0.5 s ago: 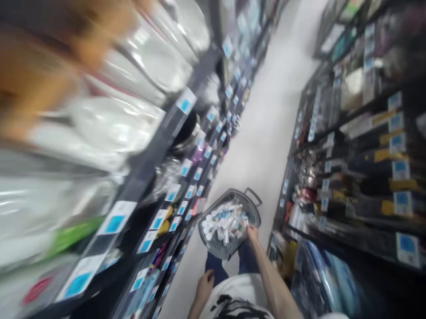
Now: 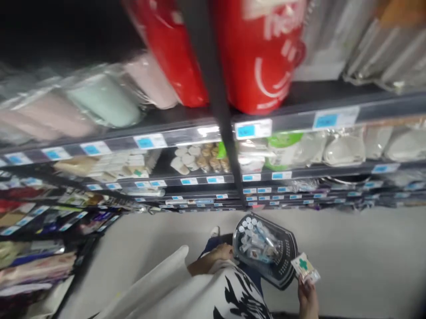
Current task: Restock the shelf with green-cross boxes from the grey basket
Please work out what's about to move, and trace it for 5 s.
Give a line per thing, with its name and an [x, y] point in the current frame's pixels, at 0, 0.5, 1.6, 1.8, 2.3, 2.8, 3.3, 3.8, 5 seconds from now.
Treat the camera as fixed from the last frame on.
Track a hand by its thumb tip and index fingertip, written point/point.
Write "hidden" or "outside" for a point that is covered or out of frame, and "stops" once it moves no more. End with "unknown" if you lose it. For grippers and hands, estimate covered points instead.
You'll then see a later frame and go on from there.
small box with green cross: [264, 243] [238, 216] [166, 195] [159, 196] [145, 201] [151, 205] [155, 200] [142, 180] [135, 171]

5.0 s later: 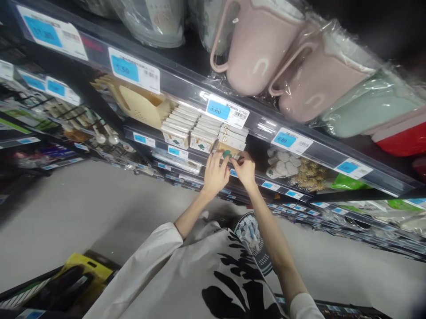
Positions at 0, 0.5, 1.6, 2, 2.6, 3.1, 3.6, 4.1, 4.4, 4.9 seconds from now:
left hand: [227, 168]/[231, 156] [227, 168]/[231, 156] [227, 158]/[231, 150] [228, 157]/[230, 146] [228, 157]/[229, 147] [227, 157]/[230, 148] [227, 157]/[230, 149] [228, 158]/[232, 155] stops

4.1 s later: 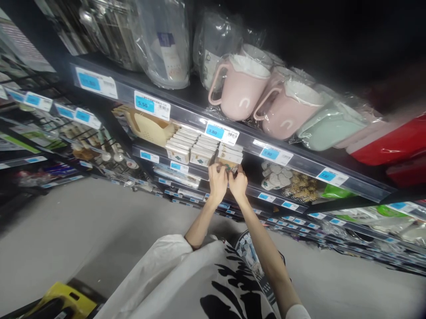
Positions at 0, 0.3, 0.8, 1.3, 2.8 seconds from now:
left hand: [224, 171]/[228, 168] [224, 171]/[228, 167] [225, 172]/[229, 168] [225, 173]/[229, 166] [257, 263]/[255, 260]
right hand: [231, 171]/[237, 164] [231, 170]/[236, 163] [230, 171]/[236, 164] [235, 180]/[242, 168] [269, 292]/[266, 289]

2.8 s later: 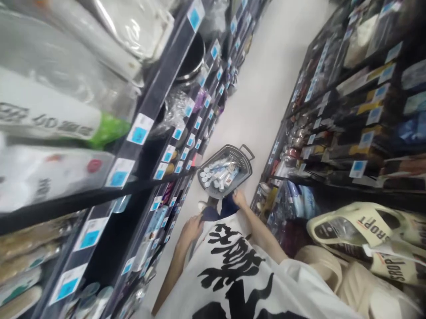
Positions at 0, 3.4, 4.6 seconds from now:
small box with green cross: hidden [143, 240] [129, 275]
left hand: [202, 222]/[203, 216] [108, 289]/[115, 265] outside
right hand: [233, 196]/[233, 193] [148, 253]/[147, 244] unknown

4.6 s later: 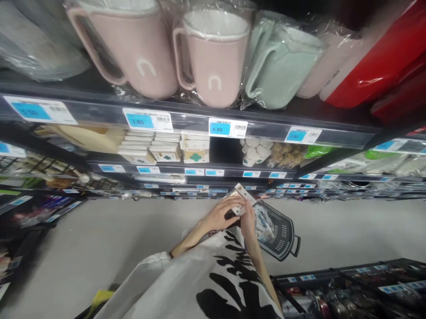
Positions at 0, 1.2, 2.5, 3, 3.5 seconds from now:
small box with green cross: [239, 199] [200, 153] [195, 160] stops
left hand: [238, 215]/[244, 205] [197, 158]/[204, 145] [197, 162]/[199, 157] [196, 164]/[200, 158] [221, 230]/[222, 229]

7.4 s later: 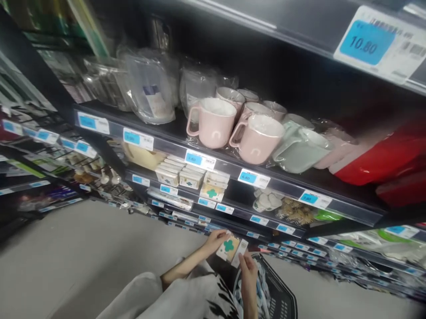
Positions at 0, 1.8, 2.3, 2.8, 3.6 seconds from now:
small box with green cross: [231, 248] [253, 271] [241, 239] [238, 248] [232, 248]
left hand: [232, 235]/[228, 241] [244, 292]/[251, 297] [227, 240]/[227, 238] [223, 252]/[222, 257] [221, 249]/[218, 246]
right hand: [239, 254]/[237, 255] [258, 265]/[246, 250] [245, 255]/[246, 254] [219, 257]/[216, 256] [233, 258]/[244, 245]

